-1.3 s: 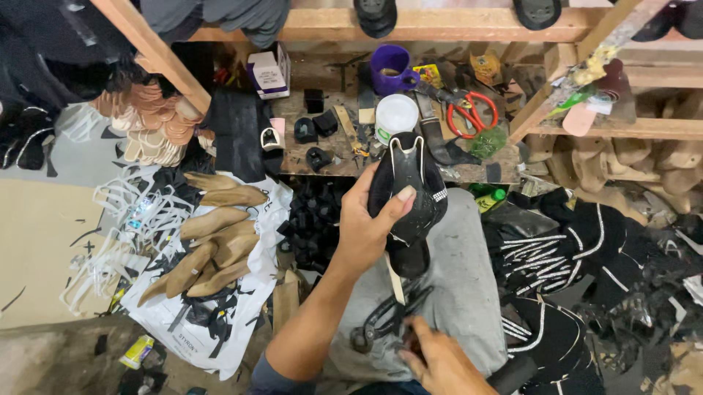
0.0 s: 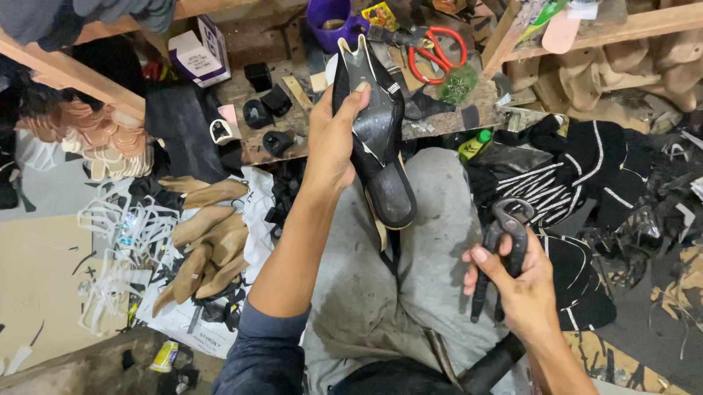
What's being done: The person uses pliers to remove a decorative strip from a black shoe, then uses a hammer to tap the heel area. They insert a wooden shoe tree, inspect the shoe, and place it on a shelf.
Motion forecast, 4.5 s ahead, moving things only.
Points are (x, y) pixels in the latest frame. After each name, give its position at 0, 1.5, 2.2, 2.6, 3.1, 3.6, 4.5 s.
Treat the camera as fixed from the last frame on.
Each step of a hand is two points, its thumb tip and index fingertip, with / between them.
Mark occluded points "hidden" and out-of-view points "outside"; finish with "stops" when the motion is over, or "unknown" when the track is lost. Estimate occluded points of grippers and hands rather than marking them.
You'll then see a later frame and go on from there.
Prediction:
black pointed shoe on a wooden last: (373, 134) (431, 168) (427, 171) (429, 170) (426, 163) (425, 165) (424, 175)
dark metal pincer pliers: (502, 255) (512, 175) (474, 208) (466, 194) (448, 186) (451, 186) (457, 183)
left hand: (363, 93)/(367, 83) (437, 164)/(439, 123) (437, 189)/(443, 137) (437, 185)/(445, 133) (422, 165)/(432, 129) (425, 161)/(433, 130) (427, 158)/(435, 137)
right hand: (478, 254)/(499, 251) (480, 190)/(503, 188) (456, 204)/(449, 215) (471, 218)/(470, 204) (465, 208)/(466, 188) (466, 204)/(469, 190) (462, 199)/(474, 185)

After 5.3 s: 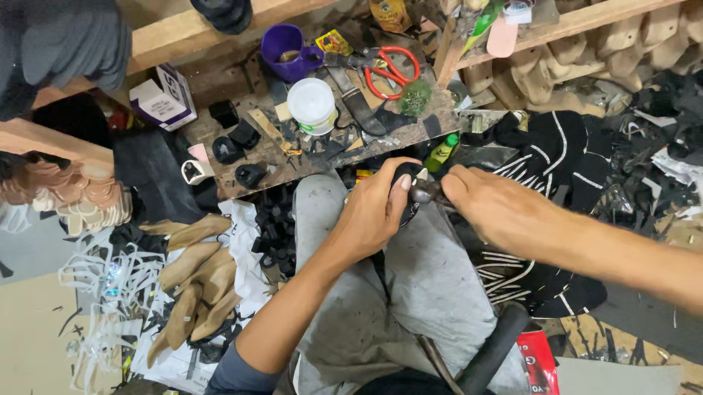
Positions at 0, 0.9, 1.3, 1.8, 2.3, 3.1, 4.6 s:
black pointed shoe on a wooden last: (404, 195) (409, 205) (409, 212) (409, 211) (404, 222) (411, 211) (404, 216)
dark metal pincer pliers: (435, 192) (447, 249) (441, 245) (445, 187) (424, 202) (452, 247) (439, 206)
left hand: (406, 181)/(414, 164) (406, 193)/(412, 160) (403, 197)/(410, 166) (406, 198)/(414, 166) (399, 199)/(410, 164) (406, 198)/(417, 166) (396, 204)/(404, 183)
right hand: (465, 218)/(453, 191) (435, 246)/(422, 249) (432, 249)/(428, 256) (424, 210)/(445, 195) (418, 211)/(436, 205) (447, 259)/(425, 250) (440, 227)/(443, 222)

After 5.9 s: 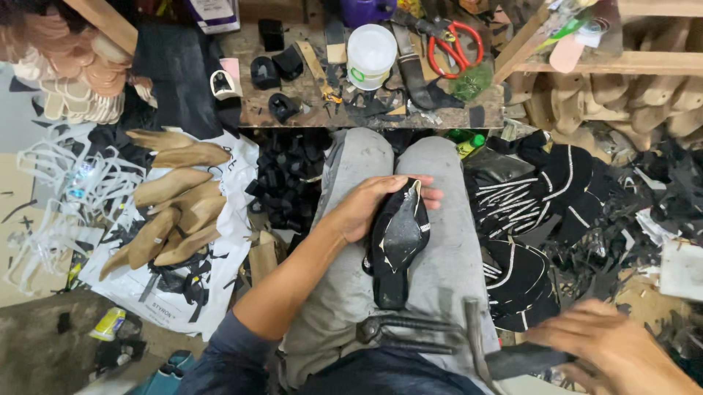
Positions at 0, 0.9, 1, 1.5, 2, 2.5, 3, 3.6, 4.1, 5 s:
black pointed shoe on a wooden last: (398, 239) (405, 247) (402, 249) (401, 241) (403, 245) (400, 243) (402, 242) (400, 242) (405, 224) (400, 248)
dark metal pincer pliers: (404, 332) (404, 332) (404, 332) (404, 332) (404, 332) (404, 332) (404, 332) (404, 332) (396, 301) (443, 198)
cobbler's hammer with black handle: (518, 360) (489, 193) (478, 205) (547, 177) (469, 206) (476, 234) (489, 236) (427, 259) (443, 282) (487, 344)
left hand: (403, 179)/(431, 181) (415, 193)/(434, 194) (414, 186)/(433, 191) (418, 194)/(431, 191) (422, 212)/(431, 192) (422, 209)/(428, 188) (398, 181)/(425, 184) (381, 164)/(430, 182) (418, 207)/(416, 181) (387, 208)/(399, 183)
right hand: (561, 369)/(523, 333) (426, 210)/(425, 189) (423, 213)/(422, 195) (501, 199)/(515, 186) (447, 226)/(454, 222) (457, 226)/(462, 225) (461, 226)/(454, 236) (424, 278)/(432, 273) (419, 309)/(417, 287) (407, 221)/(437, 209)

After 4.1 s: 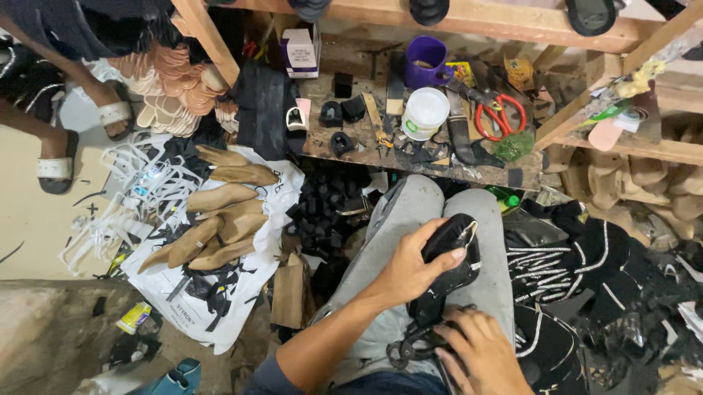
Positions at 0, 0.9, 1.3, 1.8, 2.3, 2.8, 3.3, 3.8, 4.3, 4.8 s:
black pointed shoe on a wooden last: (445, 269) (437, 291) (436, 291) (439, 309) (441, 240) (462, 224) (455, 208) (474, 213) (462, 201) (463, 206)
dark metal pincer pliers: (423, 346) (484, 250) (470, 246) (466, 256) (556, 275) (514, 282) (507, 241) (525, 243) (497, 214) (484, 212)
cobbler's hammer with black handle: (480, 335) outside stops
left hand: (460, 254)/(460, 230) (430, 251)/(442, 230) (440, 251)/(448, 232) (441, 261)/(445, 249) (444, 239)/(444, 208) (461, 233)/(490, 200) (469, 215)/(479, 181) (469, 198)/(489, 174) (453, 181)/(471, 160) (454, 183)/(477, 161)
right hand: (445, 360)/(446, 335) (446, 266)/(477, 259) (455, 260)/(474, 258) (444, 283)/(465, 272) (528, 278)/(545, 285) (510, 285)/(489, 280) (486, 248)/(489, 264) (511, 252)/(502, 255) (481, 235)/(487, 226) (476, 236)/(500, 222)

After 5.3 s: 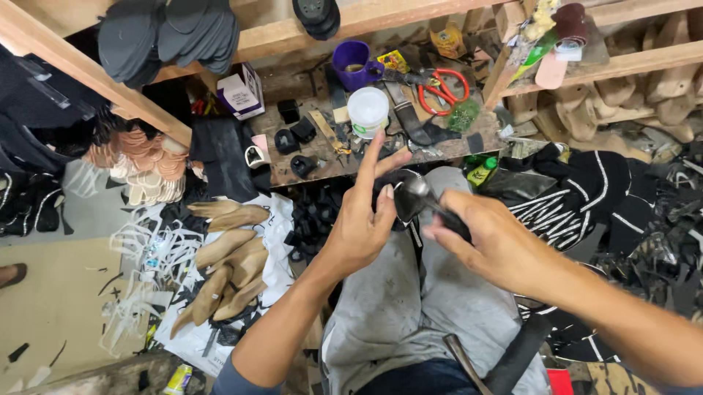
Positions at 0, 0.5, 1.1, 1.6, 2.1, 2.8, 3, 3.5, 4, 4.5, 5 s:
black pointed shoe on a wooden last: (400, 197) (398, 201) (394, 207) (395, 204) (402, 201) (396, 206) (394, 205) (381, 205) (375, 198) (419, 261) (426, 264)
dark metal pincer pliers: (439, 211) (442, 192) (420, 224) (417, 228) (422, 223) (420, 229) (412, 237) (400, 240) (397, 295) (393, 347) (393, 347)
cobbler's hammer with black handle: (514, 357) (514, 357) (514, 357) (514, 357) (514, 357) (514, 357) (514, 357) hidden hidden hidden (637, 302)
left hand: (384, 196)/(376, 129) (387, 202)/(369, 137) (387, 212)/(371, 149) (385, 216)/(377, 153) (390, 217)/(391, 158) (382, 222)/(392, 165) (387, 217)/(389, 165) (370, 221)/(374, 177) (363, 204)/(369, 176) (437, 218)/(431, 194) (403, 190)/(444, 214)
right hand: (431, 233)/(446, 215) (425, 216)/(434, 211) (421, 247)/(436, 230) (430, 251)/(431, 237) (448, 250)/(441, 236) (431, 260)/(426, 240) (412, 263)/(417, 249) (391, 262)/(398, 252) (403, 342)/(392, 327) (511, 359)/(493, 332) (604, 293)/(579, 254)

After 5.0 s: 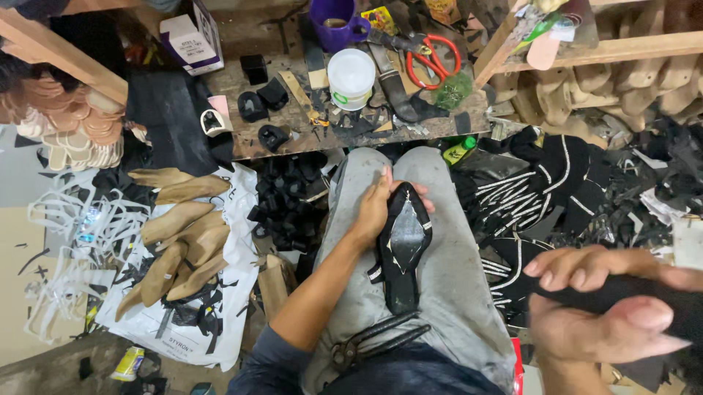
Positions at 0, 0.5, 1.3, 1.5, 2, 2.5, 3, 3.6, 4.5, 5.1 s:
black pointed shoe on a wooden last: (403, 247) (400, 256) (404, 251) (402, 258) (400, 224) (404, 236) (402, 243) (404, 242) (371, 238) (434, 222)
cobbler's hammer with black handle: (626, 302) (440, 215) (512, 241) (449, 224) outside (689, 319) (507, 218) (529, 240) (484, 349) (520, 342)
left hand: (384, 169)/(423, 195) (389, 173)/(400, 197) (383, 173)/(419, 198) (389, 187)/(411, 202) (419, 198)/(412, 194) (426, 207)/(410, 208) (430, 208)/(411, 203) (423, 211)/(406, 210) (360, 195)/(362, 182) (394, 164)/(416, 114)
right hand: (618, 305)/(585, 257) (446, 217)/(464, 205) (460, 229)/(466, 220) (439, 242)/(447, 224) (631, 321)/(590, 290) (603, 292)/(573, 259) (496, 228)/(497, 232) (497, 233)/(497, 226) (487, 349)/(485, 324) (417, 306)/(454, 249)

